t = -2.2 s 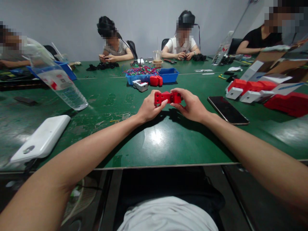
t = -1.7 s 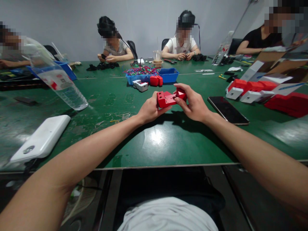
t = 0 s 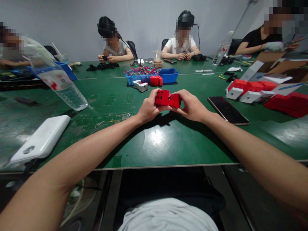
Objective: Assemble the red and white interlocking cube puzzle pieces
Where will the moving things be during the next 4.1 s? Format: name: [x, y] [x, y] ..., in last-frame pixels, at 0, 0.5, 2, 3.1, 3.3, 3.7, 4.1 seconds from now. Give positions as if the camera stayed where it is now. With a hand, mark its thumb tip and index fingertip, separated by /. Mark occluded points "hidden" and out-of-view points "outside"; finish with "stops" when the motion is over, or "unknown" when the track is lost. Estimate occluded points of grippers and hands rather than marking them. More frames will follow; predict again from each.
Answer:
red U-shaped plastic piece: [168, 100] [171, 106] [173, 110] [167, 102] [169, 102] [171, 100] [171, 102]
left hand: [171, 108]/[163, 91] [174, 116]/[170, 97] [176, 120]/[174, 102] [171, 103]/[166, 95] [172, 103]/[167, 95] [174, 112]/[170, 94] [171, 115]/[170, 100]
right hand: [171, 110]/[171, 98] [173, 113]/[169, 102] [173, 115]/[166, 103] [167, 116]/[165, 106] [167, 115]/[165, 105] [170, 112]/[168, 92] [170, 109]/[170, 93]

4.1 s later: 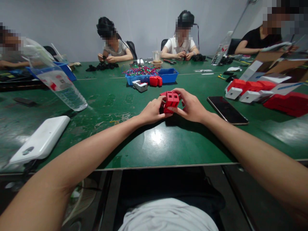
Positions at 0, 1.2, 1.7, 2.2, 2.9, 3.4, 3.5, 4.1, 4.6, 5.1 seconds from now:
red U-shaped plastic piece: [171, 102] [171, 103] [171, 102] [171, 103] [171, 102] [171, 102] [172, 103] [174, 109] [174, 108] [176, 113]
left hand: [171, 115]/[169, 100] [170, 109]/[166, 96] [168, 108]/[164, 95] [168, 108]/[167, 94] [172, 109]/[166, 94] [172, 110]/[167, 90] [173, 113]/[171, 93] [176, 119]/[174, 101] [176, 119]/[172, 102] [176, 124]/[176, 107]
right hand: [170, 109]/[170, 93] [170, 110]/[176, 101] [172, 107]/[176, 97] [176, 106]/[176, 97] [171, 110]/[175, 99] [171, 112]/[173, 99] [173, 112]/[173, 99] [171, 115]/[172, 107] [168, 119]/[169, 111] [169, 118]/[168, 107]

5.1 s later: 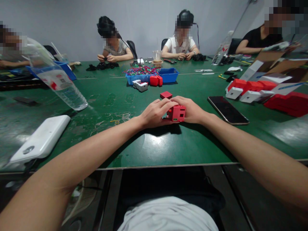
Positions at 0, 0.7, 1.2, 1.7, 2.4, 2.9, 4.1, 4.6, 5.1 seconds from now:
red U-shaped plastic piece: [177, 112] [177, 106] [176, 104] [176, 105] [173, 108] [180, 97] [171, 95] [168, 99] [169, 98]
left hand: [177, 123]/[177, 106] [176, 120]/[176, 105] [177, 119]/[172, 109] [177, 119]/[173, 108] [174, 113]/[173, 102] [175, 112]/[172, 95] [165, 96]/[164, 97] [160, 90]/[158, 102] [166, 96]/[164, 97]
right hand: [170, 117]/[168, 106] [175, 106]/[172, 94] [179, 102]/[178, 95] [176, 105]/[179, 100] [174, 109]/[169, 98] [170, 106]/[168, 98] [172, 103]/[174, 89] [170, 107]/[179, 105] [171, 106]/[178, 103]

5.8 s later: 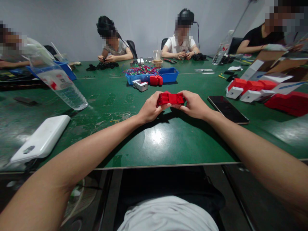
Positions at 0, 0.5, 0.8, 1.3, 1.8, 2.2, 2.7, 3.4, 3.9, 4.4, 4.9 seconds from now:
red U-shaped plastic piece: [171, 99] [168, 102] [170, 104] [170, 102] [170, 102] [167, 107] [167, 106] [165, 107] [165, 107] stops
left hand: [171, 105]/[167, 97] [173, 107]/[167, 98] [174, 112]/[169, 99] [172, 106]/[168, 94] [166, 95]/[166, 95] [160, 93]/[162, 97] [161, 95]/[163, 94] [161, 94]/[163, 95] [161, 93]/[163, 95] [159, 92]/[160, 95] [159, 92]/[160, 96]
right hand: [173, 106]/[176, 101] [170, 113]/[178, 109] [170, 113]/[175, 109] [168, 114]/[174, 110] [169, 110]/[177, 108] [168, 117]/[169, 111] [167, 121]/[172, 115] [164, 121]/[171, 116] [165, 119]/[173, 116] [165, 119]/[169, 104] [165, 116]/[162, 110]

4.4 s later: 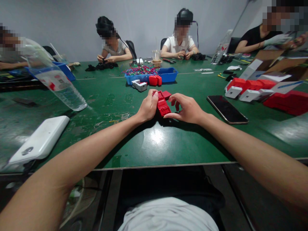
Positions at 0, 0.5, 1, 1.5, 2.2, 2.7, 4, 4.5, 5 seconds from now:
red U-shaped plastic piece: [163, 105] [163, 105] [163, 104] [161, 101] [167, 102] [170, 101] stops
left hand: [158, 92]/[159, 95] [158, 92]/[159, 96] [157, 92]/[158, 95] [157, 91]/[156, 90] [169, 109]/[168, 91] [164, 107]/[165, 95] [168, 107]/[166, 94] [166, 108]/[165, 96] [165, 103]/[164, 96]
right hand: [164, 119]/[168, 104] [164, 116]/[161, 110] [164, 115]/[161, 109] [163, 115]/[163, 96] [167, 113]/[164, 105] [175, 108]/[174, 99] [177, 106]/[174, 94] [170, 108]/[171, 94] [170, 108]/[171, 97]

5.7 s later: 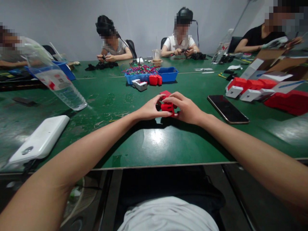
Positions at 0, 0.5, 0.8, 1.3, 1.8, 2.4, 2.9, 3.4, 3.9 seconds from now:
left hand: [171, 115]/[169, 97] [169, 117]/[167, 93] [170, 115]/[166, 91] [170, 111]/[168, 90] [171, 115]/[169, 86] [174, 120]/[170, 86] [174, 116]/[169, 87] [166, 100]/[165, 108] [166, 100]/[163, 109]
right hand: [169, 114]/[162, 103] [173, 108]/[170, 89] [175, 105]/[171, 88] [172, 98]/[169, 101] [169, 106]/[169, 100] [169, 104]/[166, 100] [170, 100]/[169, 102] stops

